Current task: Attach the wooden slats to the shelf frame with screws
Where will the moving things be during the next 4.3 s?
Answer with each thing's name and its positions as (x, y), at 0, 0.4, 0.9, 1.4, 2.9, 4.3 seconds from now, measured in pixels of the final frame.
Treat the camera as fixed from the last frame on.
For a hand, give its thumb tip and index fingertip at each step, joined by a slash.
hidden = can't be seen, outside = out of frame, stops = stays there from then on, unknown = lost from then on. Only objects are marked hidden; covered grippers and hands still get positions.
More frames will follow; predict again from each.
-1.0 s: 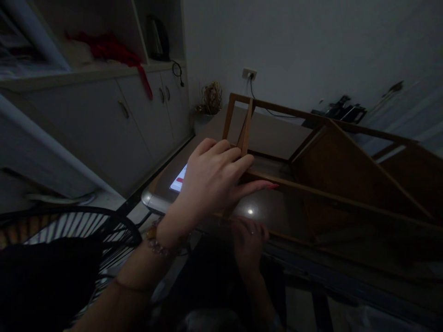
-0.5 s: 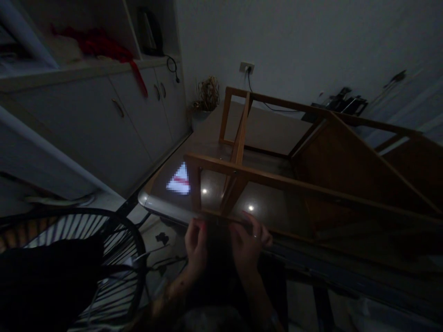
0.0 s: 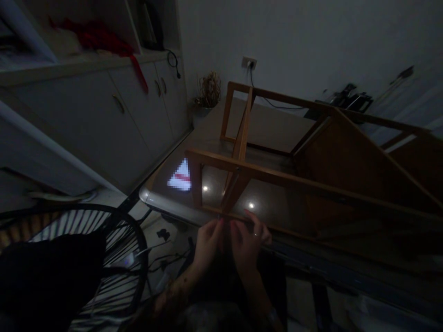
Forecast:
right hand: (234, 225)/(232, 224) (231, 229)/(231, 225) (230, 234)/(230, 229) (229, 232)/(227, 233) (261, 230)/(255, 217) (243, 145)/(248, 163)

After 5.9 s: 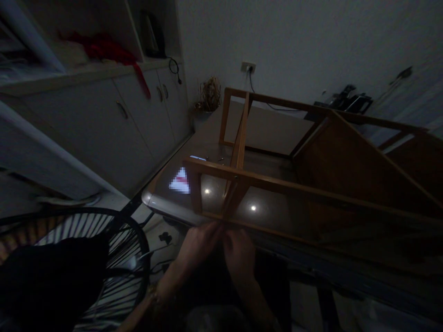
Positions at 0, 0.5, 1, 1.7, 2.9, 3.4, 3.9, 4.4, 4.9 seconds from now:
small metal hex key: hidden hidden hidden (214, 231) (222, 226) (224, 228) (224, 228) hidden hidden
left hand: (219, 230)/(219, 233) (219, 233)/(221, 233) (219, 231)/(217, 234) (209, 223)/(208, 226) (221, 229)/(225, 231) (222, 229)/(224, 237) (222, 229)/(224, 234) (222, 230)/(224, 232) (217, 233)/(216, 236)
right hand: (229, 234)/(223, 238) (224, 236)/(219, 240) (218, 231)/(211, 236) (218, 234)/(218, 237) (228, 231)/(230, 228) (237, 238)/(232, 233) (233, 240)/(230, 231) (231, 245)/(226, 232) (224, 238)/(218, 236)

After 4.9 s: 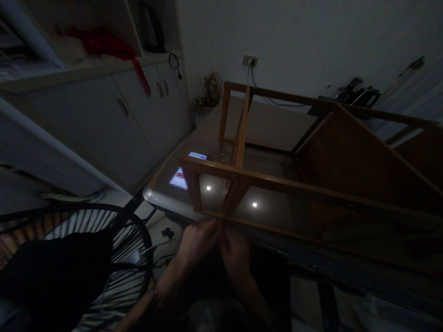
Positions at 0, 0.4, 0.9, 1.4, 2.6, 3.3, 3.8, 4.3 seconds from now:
left hand: (218, 229)/(217, 232) (219, 229)/(219, 229) (204, 221)/(206, 221) (206, 219)/(209, 223) (214, 227)/(221, 233) (217, 225)/(223, 226) (222, 227)/(228, 227) (220, 228)/(225, 227)
right hand: (225, 234)/(219, 232) (220, 234)/(214, 227) (214, 225)/(211, 240) (218, 229)/(214, 232) (222, 229)/(218, 219) (236, 233)/(232, 228) (232, 240)/(227, 233) (223, 232)/(221, 238)

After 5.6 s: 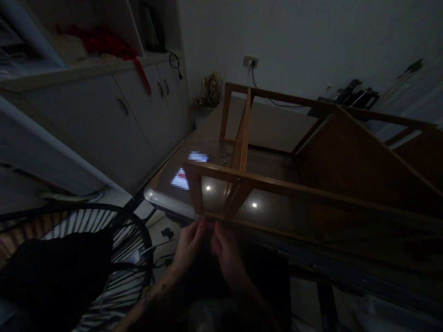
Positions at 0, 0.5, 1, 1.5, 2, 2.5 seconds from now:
left hand: (205, 222)/(212, 228) (207, 220)/(209, 224) (217, 223)/(216, 229) (214, 227)/(219, 232) (215, 223)/(219, 231) (220, 222)/(223, 233)
right hand: (217, 223)/(213, 245) (220, 224)/(214, 234) (220, 228)/(221, 229) (224, 224)/(219, 233) stops

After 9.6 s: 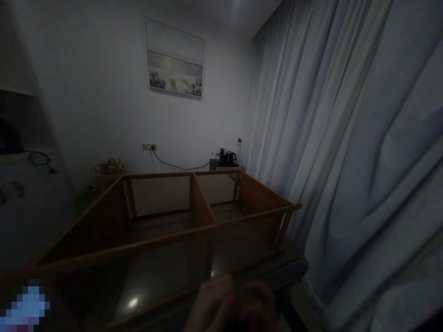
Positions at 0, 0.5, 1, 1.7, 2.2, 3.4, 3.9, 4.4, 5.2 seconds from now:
left hand: (229, 304)/(233, 308) (241, 291)/(242, 309) (229, 263)/(229, 290) (213, 235)/(217, 213) (210, 231)/(216, 214) (207, 232)/(216, 213) stops

